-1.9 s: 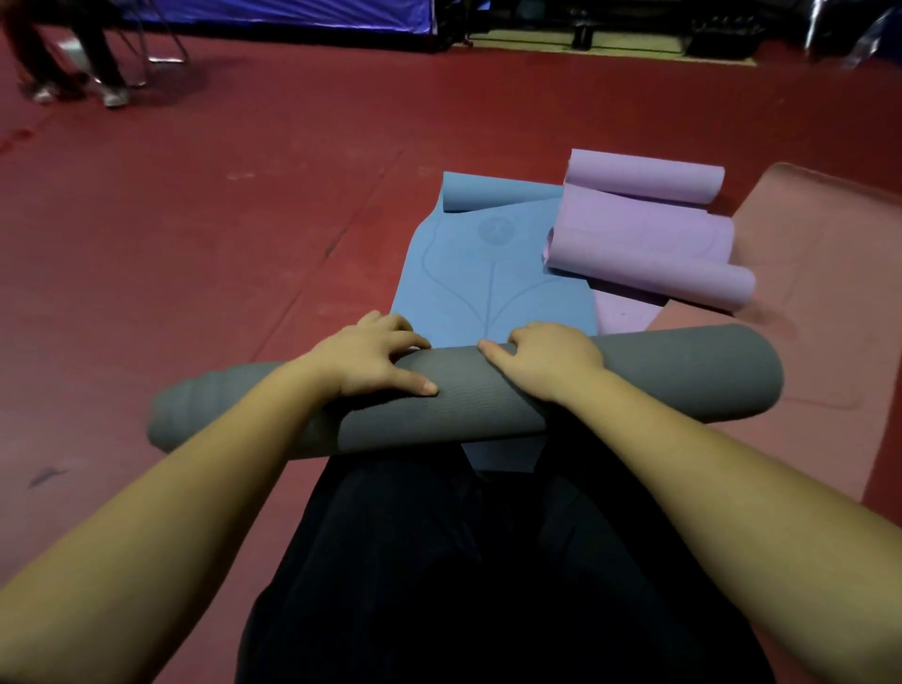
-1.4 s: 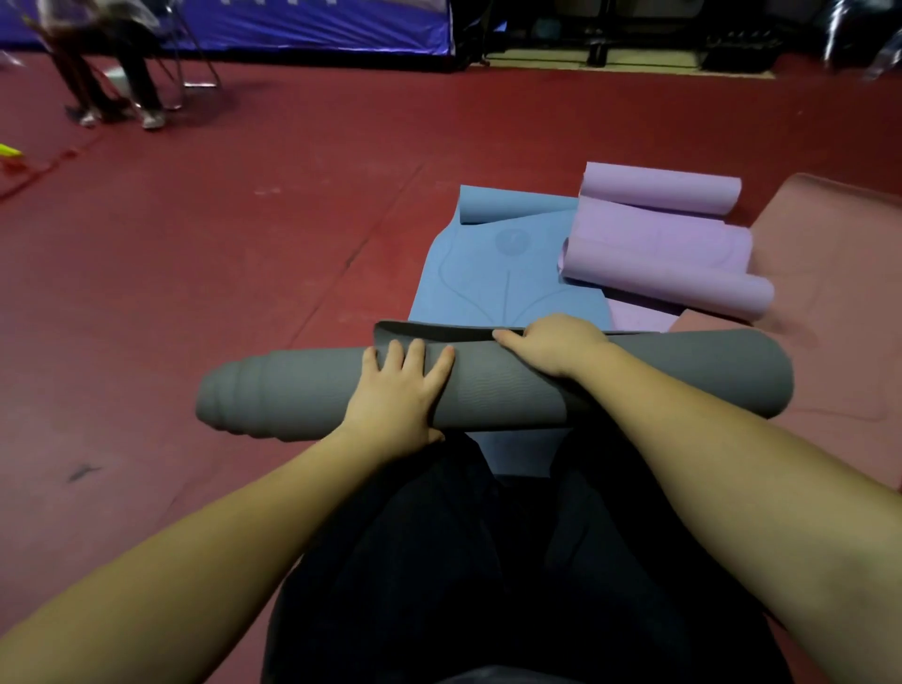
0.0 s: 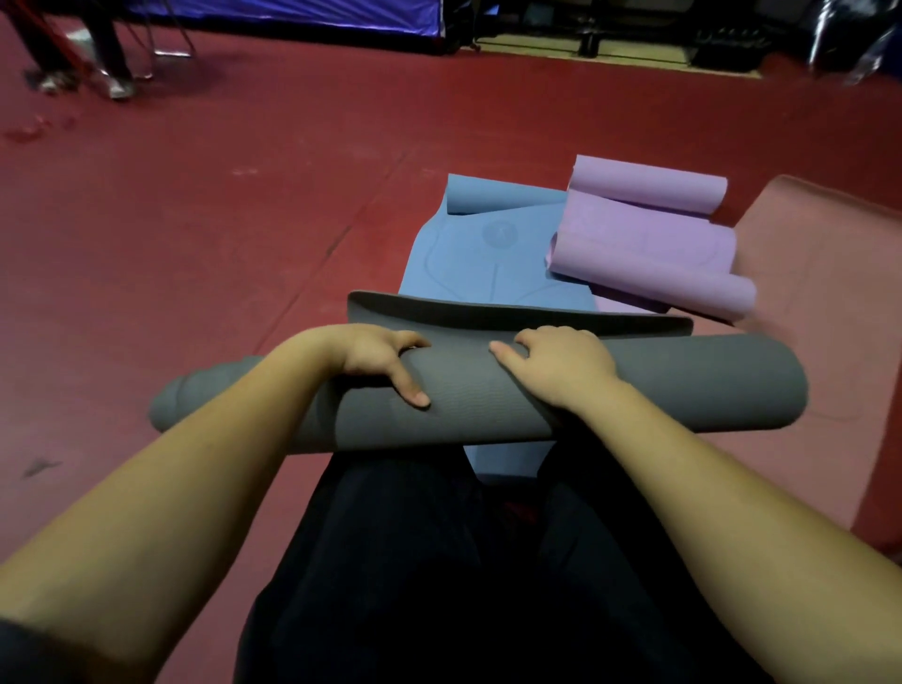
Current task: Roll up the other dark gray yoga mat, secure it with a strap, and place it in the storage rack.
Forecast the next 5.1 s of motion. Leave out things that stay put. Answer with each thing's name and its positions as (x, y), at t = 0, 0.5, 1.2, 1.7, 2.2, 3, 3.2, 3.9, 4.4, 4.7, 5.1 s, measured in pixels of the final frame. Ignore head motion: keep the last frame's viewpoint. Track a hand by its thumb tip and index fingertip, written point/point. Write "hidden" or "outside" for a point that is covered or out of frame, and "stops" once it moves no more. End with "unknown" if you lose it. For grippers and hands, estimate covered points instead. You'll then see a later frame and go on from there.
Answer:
dark gray yoga mat: (479, 391) (483, 386) (497, 414) (489, 404) (491, 390) (502, 407) (508, 401) (519, 390) (508, 392) (510, 385) (495, 379)
left hand: (425, 405)/(430, 349) (421, 477)/(421, 371) (417, 469)/(435, 362) (412, 444)/(435, 344) (429, 439)/(437, 360) (420, 473)/(434, 369) (439, 448)/(449, 346) (454, 367)/(438, 322) (492, 316)/(465, 327) (522, 315)/(488, 332) (510, 316)/(471, 326)
right hand: (495, 342)/(518, 351) (491, 328)/(514, 347) (493, 336)/(513, 351) (488, 351)/(510, 356) (491, 328)/(511, 352) (501, 335)/(517, 338) (509, 336)/(510, 310) (521, 322)/(533, 337) (519, 329)/(539, 350) (563, 319)/(566, 345) (579, 438)/(543, 432)

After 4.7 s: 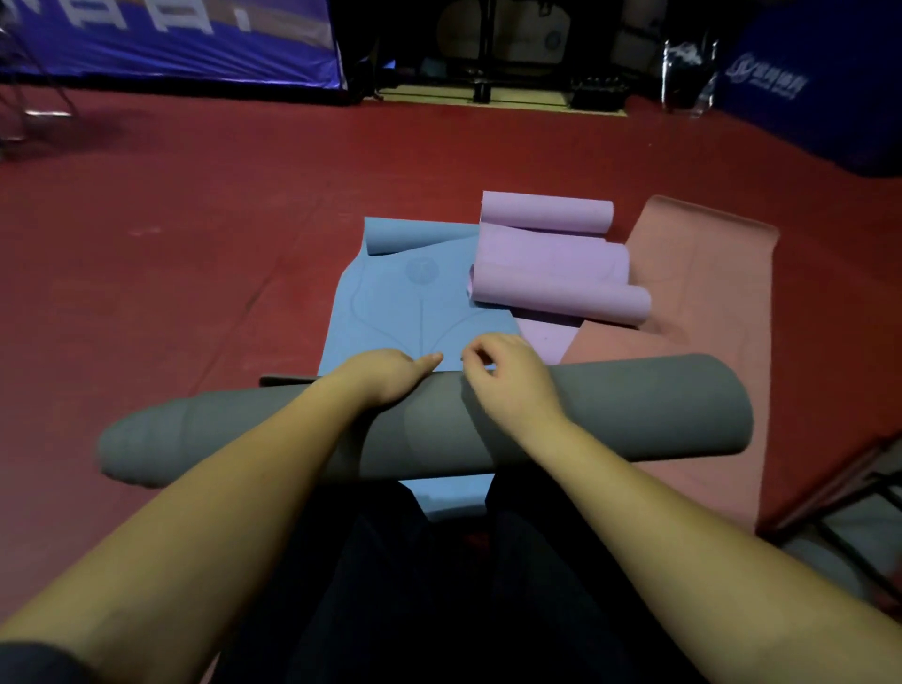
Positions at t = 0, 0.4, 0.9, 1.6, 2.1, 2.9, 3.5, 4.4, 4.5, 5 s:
dark gray yoga mat: (434, 423) (424, 418) (491, 309) (652, 396) (638, 489) (592, 499) (595, 502) (752, 485) (758, 488) (802, 549)
left hand: (437, 354)/(410, 374) (427, 356)/(394, 369) (433, 274)/(428, 304) (602, 375)/(616, 397) (600, 359)/(624, 368) (571, 409)/(594, 403) (569, 414)/(592, 414) (821, 416)/(821, 420) (837, 424)/(835, 429) outside/(889, 520)
right hand: (471, 356)/(476, 379) (506, 463)/(472, 464) (546, 309)/(514, 297) (690, 435)/(654, 432) (762, 391)/(714, 370) (640, 434)/(638, 408) (631, 435)/(634, 419) (873, 454)/(829, 449) (877, 513)/(837, 503) outside

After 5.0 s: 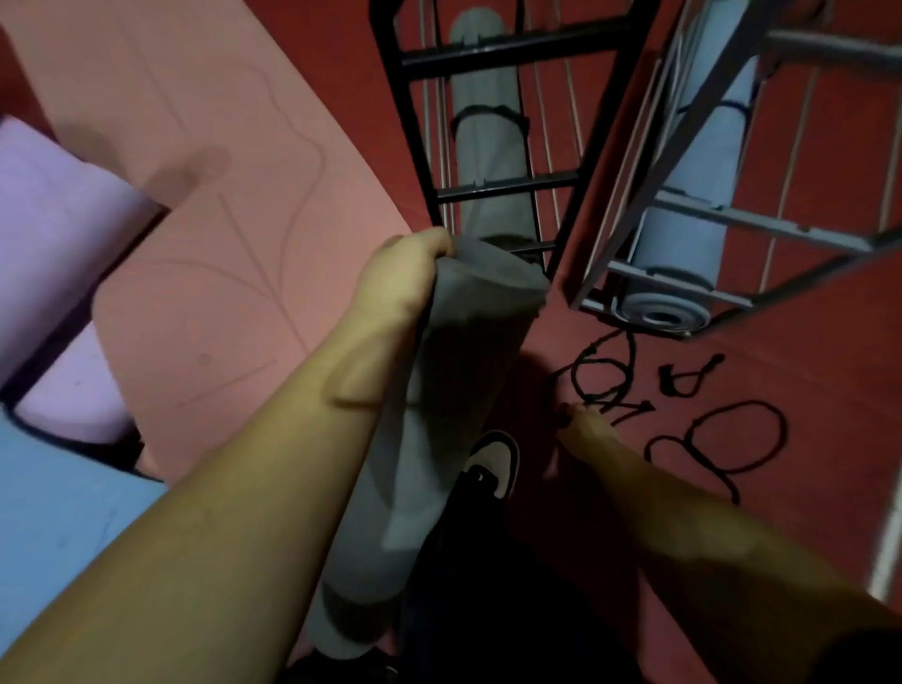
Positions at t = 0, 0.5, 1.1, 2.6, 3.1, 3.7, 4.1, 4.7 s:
dark gray yoga mat: (430, 423) (403, 428) outside outside outside outside outside outside
black loop strap: (567, 386) (564, 394) (300, 310) outside outside outside outside outside
left hand: (456, 244)/(457, 257) (417, 272)/(421, 279) outside/(36, 587) outside outside outside outside outside
right hand: (568, 435)/(566, 417) (543, 420)/(547, 413) (177, 397)/(188, 391) outside outside unknown

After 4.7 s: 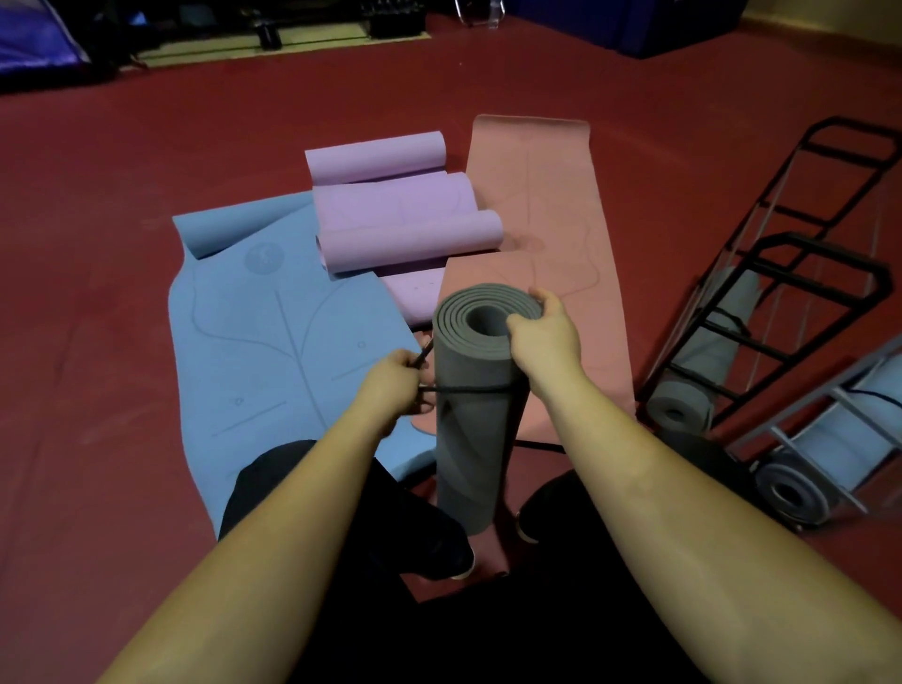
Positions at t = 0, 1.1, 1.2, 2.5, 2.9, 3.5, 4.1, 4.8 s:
dark gray yoga mat: (476, 409) (474, 343) (476, 341) (489, 321) (498, 329) (561, 313) (668, 411) (704, 440)
black loop strap: (465, 389) (471, 363) (473, 372) (483, 382) (489, 387) (544, 356) (620, 435) (668, 455)
left hand: (415, 383)/(426, 373) (435, 310)/(453, 322) (444, 334)/(459, 339) (458, 346)/(468, 356) (468, 351)/(476, 361) (527, 306)/(531, 324) (633, 394)/(621, 397) (695, 405)/(676, 410)
right hand: (512, 320)/(526, 288) (513, 323)/(490, 337) (511, 343)/(489, 354) (519, 364)/(502, 381) (527, 362)/(509, 385) (584, 381)/(561, 373) (632, 476)/(637, 468) unknown

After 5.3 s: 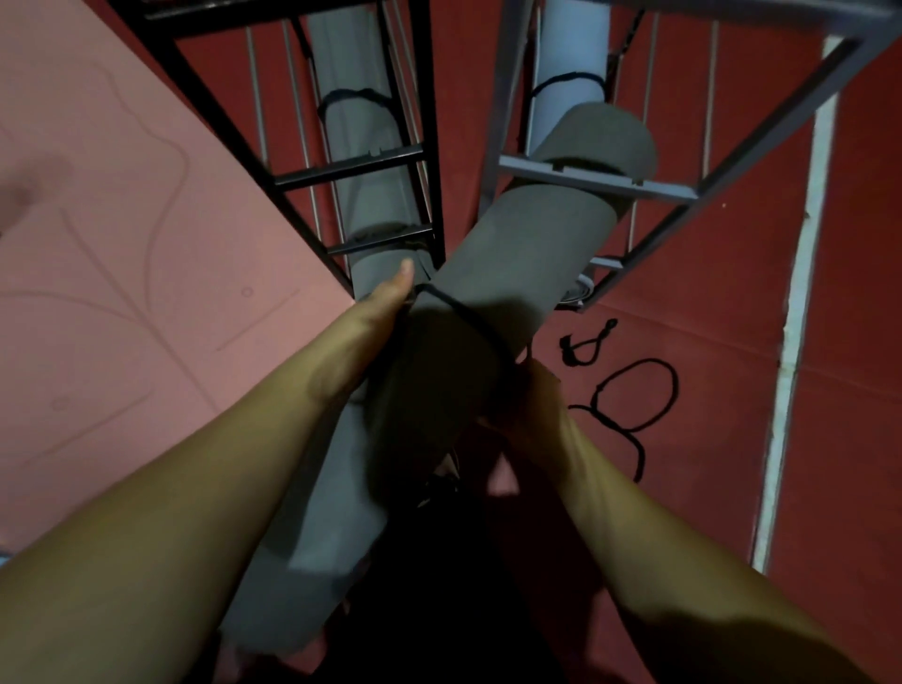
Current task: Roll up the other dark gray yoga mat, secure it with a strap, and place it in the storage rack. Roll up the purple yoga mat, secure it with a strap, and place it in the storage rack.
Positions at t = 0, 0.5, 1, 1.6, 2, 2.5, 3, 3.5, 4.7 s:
dark gray yoga mat: (444, 360) (521, 274) (534, 256) (571, 193) (574, 160) (582, 94) (567, 104) hidden hidden
black loop strap: (468, 313) (539, 223) (553, 190) (583, 72) (579, 65) outside hidden hidden hidden
left hand: (421, 272)/(431, 291) (543, 259)/(489, 224) (514, 343)/(474, 315) (565, 273)/(497, 251) (556, 297)/(518, 303) (549, 209)/(505, 215) (365, 326)/(374, 337) outside outside
right hand: (507, 367)/(496, 365) (541, 278)/(551, 285) (578, 260)/(577, 267) (596, 252)/(596, 246) (564, 321)/(578, 293) (596, 207)/(591, 217) (477, 341)/(468, 345) (35, 509)/(33, 522) outside

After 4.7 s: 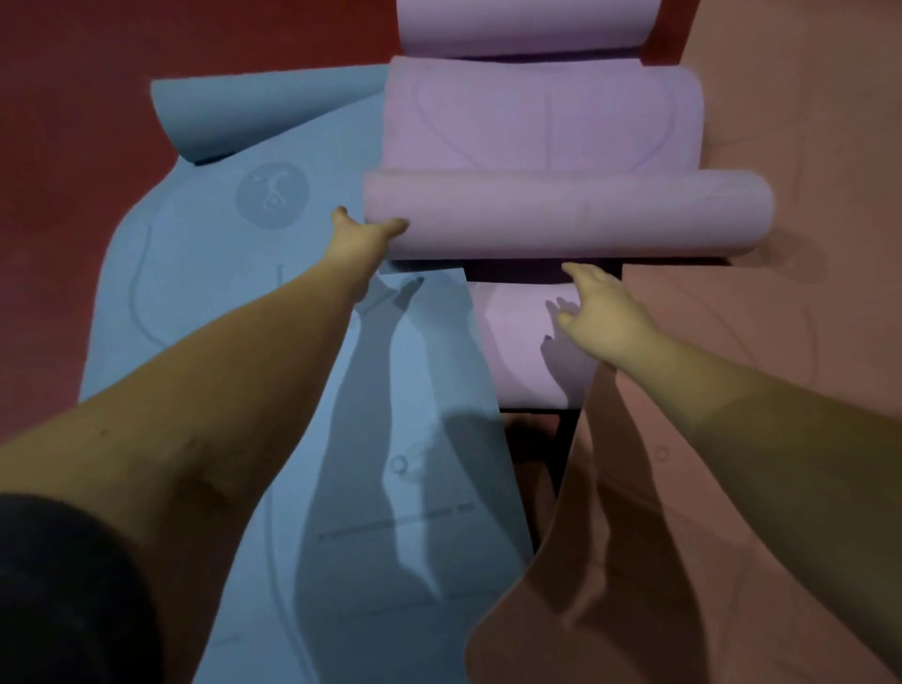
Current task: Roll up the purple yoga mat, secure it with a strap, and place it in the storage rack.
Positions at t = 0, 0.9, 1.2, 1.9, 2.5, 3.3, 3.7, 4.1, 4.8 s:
purple yoga mat: (547, 169) (553, 169) (535, 201) hidden hidden hidden hidden hidden hidden
left hand: (407, 218)/(343, 210) (426, 347)/(404, 330) (196, 496)/(201, 422) unknown
right hand: (562, 306)/(570, 261) (537, 327)/(531, 235) (568, 443)/(551, 257) unknown

